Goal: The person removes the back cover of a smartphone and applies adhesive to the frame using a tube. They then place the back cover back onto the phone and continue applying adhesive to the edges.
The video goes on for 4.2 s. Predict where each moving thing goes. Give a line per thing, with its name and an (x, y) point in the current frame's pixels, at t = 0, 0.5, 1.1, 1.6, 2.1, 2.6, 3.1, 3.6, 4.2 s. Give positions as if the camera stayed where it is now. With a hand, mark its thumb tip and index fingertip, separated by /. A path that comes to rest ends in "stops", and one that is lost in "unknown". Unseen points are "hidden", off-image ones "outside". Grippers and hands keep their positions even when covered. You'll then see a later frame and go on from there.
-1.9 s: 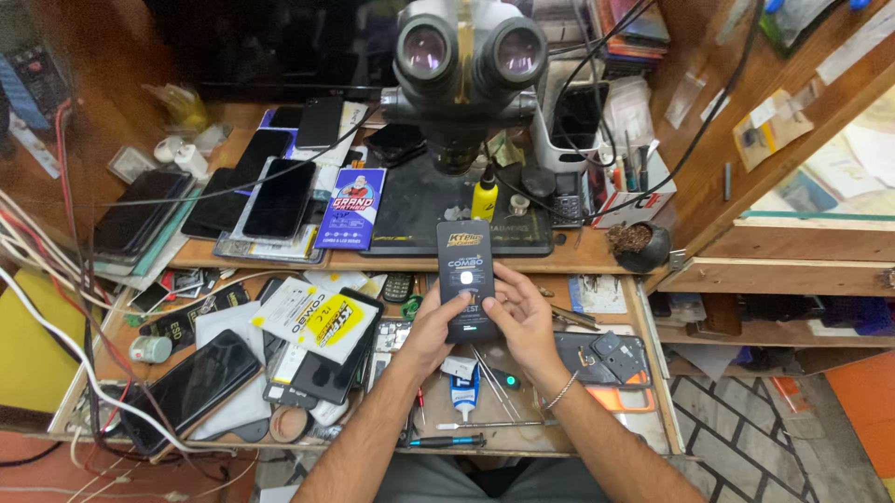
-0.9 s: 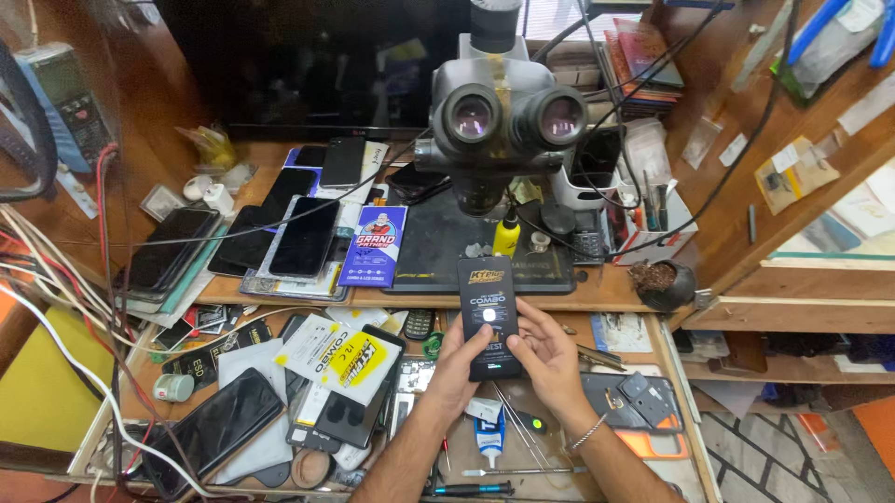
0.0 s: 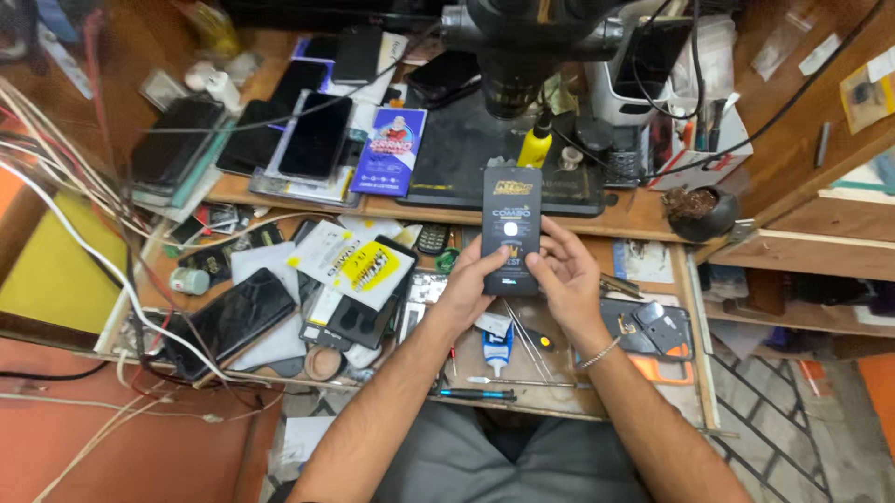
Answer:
left hand: (505, 248)/(514, 233) (507, 240)/(520, 228) (498, 227)/(515, 225) (500, 228)/(517, 228) (503, 228)/(518, 228) (510, 232)/(518, 226) (495, 222)/(518, 228) (487, 220)/(516, 227) (500, 232)/(514, 228)

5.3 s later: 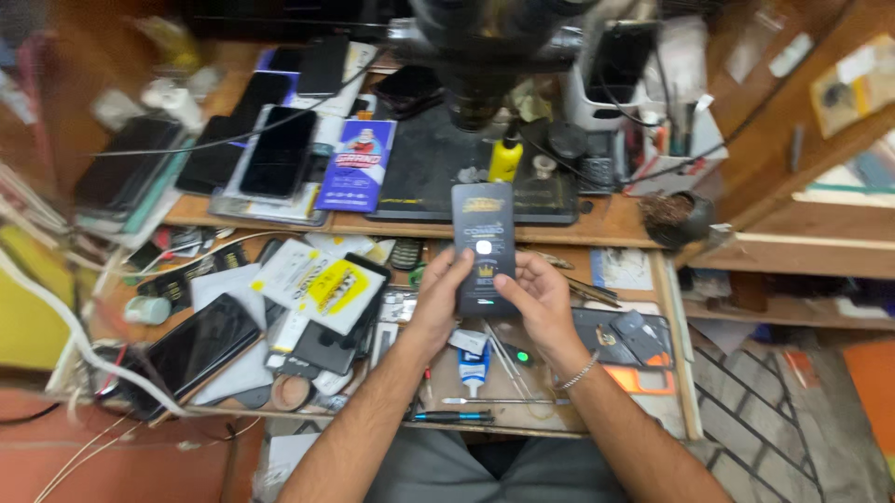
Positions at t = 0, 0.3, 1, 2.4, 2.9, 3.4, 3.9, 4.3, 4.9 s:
smartphone with printed black screen film and exposed battery: (484, 247) (497, 246) (465, 262) (487, 272) (499, 284) (501, 287) (500, 288) (498, 285) (492, 281)
left hand: (467, 251)/(483, 250) (486, 260)/(475, 224) (465, 250)/(493, 226) (490, 275)/(518, 261) (502, 290)/(528, 275) (504, 297)/(526, 280) (503, 298)/(525, 281) (501, 295)/(524, 281) (494, 284)/(521, 280)
right hand: (499, 279)/(497, 261) (511, 277)/(515, 258) (491, 293)/(489, 275) (540, 260)/(530, 266) (540, 263)/(538, 266) (541, 269)/(538, 258) (537, 274)/(537, 255) (533, 277)/(533, 252) (524, 288)/(544, 242)

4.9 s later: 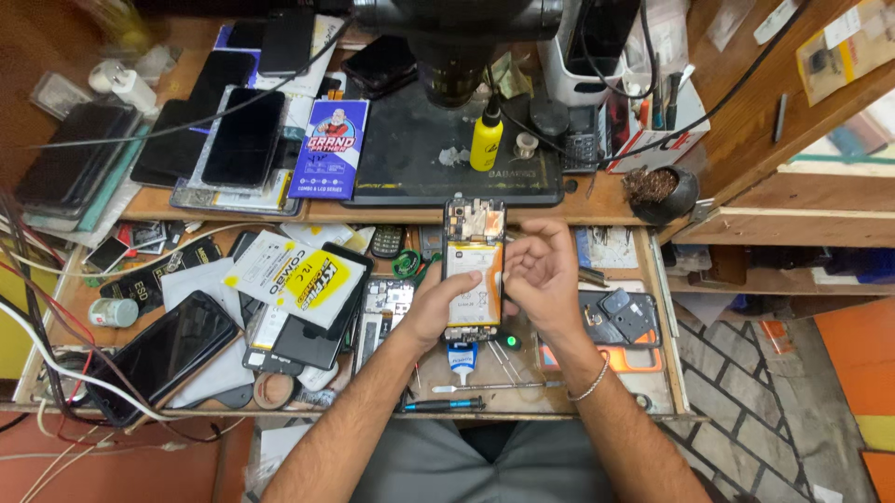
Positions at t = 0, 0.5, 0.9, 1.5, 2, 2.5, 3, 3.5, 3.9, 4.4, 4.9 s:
smartphone with printed black screen film and exposed battery: (474, 270) (466, 266) (459, 264) (465, 261) (486, 269) (464, 253) (454, 248) (449, 253) (466, 251) (483, 229) (482, 233)
left hand: (476, 273)/(504, 268) (465, 269)/(487, 255) (460, 261)/(484, 246) (462, 258)/(475, 245) (486, 266)/(504, 259) (460, 250)/(478, 235) (453, 246)/(472, 231) (438, 241)/(474, 225) (467, 248)/(439, 208) (466, 245)/(457, 207) (464, 244)/(458, 207)
right hand: (507, 275)/(526, 228) (501, 288)/(516, 235) (498, 295)/(506, 242) (508, 294)/(507, 246) (518, 250)/(516, 249) (493, 274)/(491, 227) (494, 288)/(489, 230) (459, 319)/(468, 255) (476, 285)/(477, 245) (503, 261)/(490, 239) (496, 265)/(484, 242)

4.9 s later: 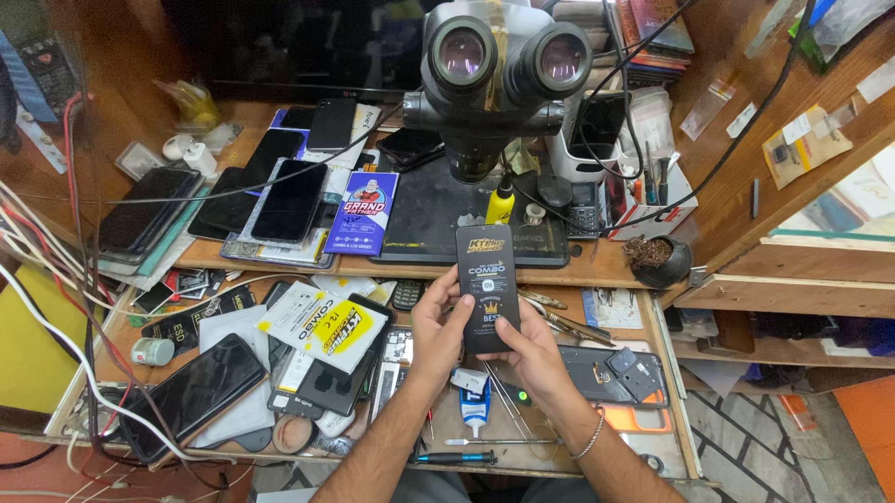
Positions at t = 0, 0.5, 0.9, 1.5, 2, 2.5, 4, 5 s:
smartphone with printed black screen film and exposed battery: (488, 288) (487, 290) (485, 289) (484, 289) (484, 289) (473, 295) (462, 294) (464, 294)
left hand: (471, 298)/(467, 265) (468, 298)/(468, 263) (468, 297)/(465, 263) (467, 298)/(464, 263) (467, 298)/(465, 264) (468, 294)/(494, 292) (427, 280)/(484, 287) (429, 279)/(483, 285)
right hand: (500, 318)/(490, 297) (493, 321)/(485, 298) (491, 323)/(485, 296) (490, 324)/(484, 297) (490, 322)/(485, 294) (483, 331)/(475, 304) (496, 320)/(493, 289) (497, 318)/(494, 288)

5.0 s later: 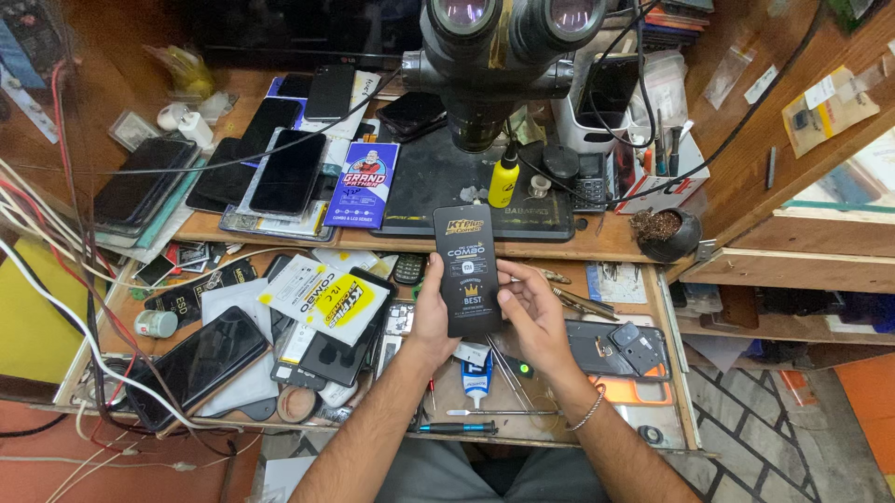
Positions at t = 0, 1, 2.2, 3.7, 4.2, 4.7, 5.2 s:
right hand: (502, 294)/(500, 264) (503, 292)/(500, 262) (502, 293)/(499, 263) (500, 295)/(497, 265) (501, 294)/(498, 265) (486, 315)/(485, 285) (502, 299)/(506, 265)

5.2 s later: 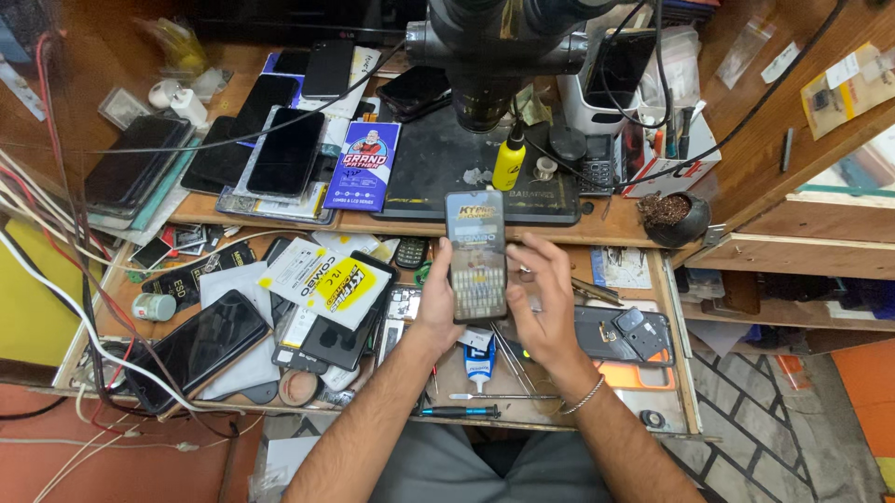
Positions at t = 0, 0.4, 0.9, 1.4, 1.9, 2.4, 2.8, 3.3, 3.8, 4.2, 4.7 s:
smartphone with printed black screen film and exposed battery: (477, 256) (467, 252) (463, 250) (461, 250) (460, 248) (475, 258) (468, 254) (470, 254) (467, 253) (466, 251) (461, 249)
left hand: (443, 239)/(499, 247) (432, 240)/(483, 241) (428, 239)/(485, 240) (426, 239)/(489, 243) (425, 238)/(482, 239) (442, 244)/(499, 247) (436, 243)/(490, 244) (437, 243)/(489, 248) (433, 243)/(489, 242) (431, 241)/(487, 244) (426, 241)/(485, 239)
right hand: (509, 285)/(514, 250) (493, 299)/(488, 283) (489, 315)/(482, 305) (507, 287)/(507, 272) (489, 310)/(487, 289) (470, 314)/(472, 267) (482, 301)/(483, 265) (473, 316)/(472, 280) (478, 309)/(477, 274) (471, 314)/(473, 280) (482, 305)/(481, 276)

